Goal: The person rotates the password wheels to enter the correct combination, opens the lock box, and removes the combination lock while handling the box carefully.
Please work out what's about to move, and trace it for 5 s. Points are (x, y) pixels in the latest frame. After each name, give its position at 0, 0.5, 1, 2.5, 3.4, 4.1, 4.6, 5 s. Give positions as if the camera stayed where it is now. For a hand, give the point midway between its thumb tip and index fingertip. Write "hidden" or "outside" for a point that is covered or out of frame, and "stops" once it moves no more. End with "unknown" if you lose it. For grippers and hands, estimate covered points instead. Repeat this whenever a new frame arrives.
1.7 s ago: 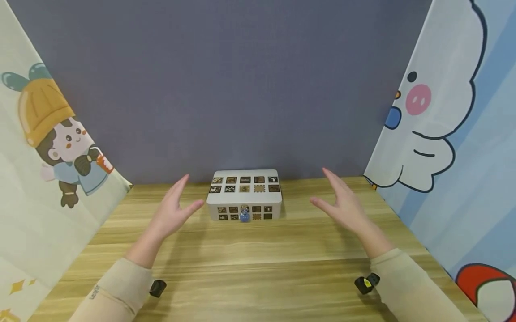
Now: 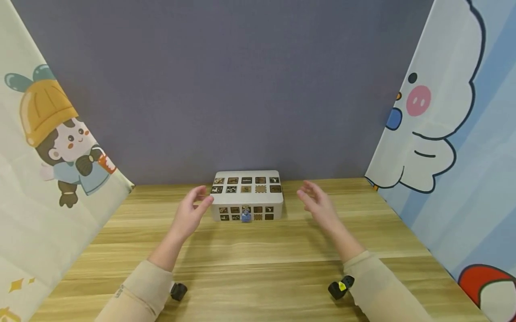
left hand: (209, 192) (215, 196) (218, 201) (226, 213) (234, 220) (237, 221) stops
right hand: (304, 187) (295, 191) (288, 195) (271, 210) (263, 218) (258, 222) (256, 224) (254, 225)

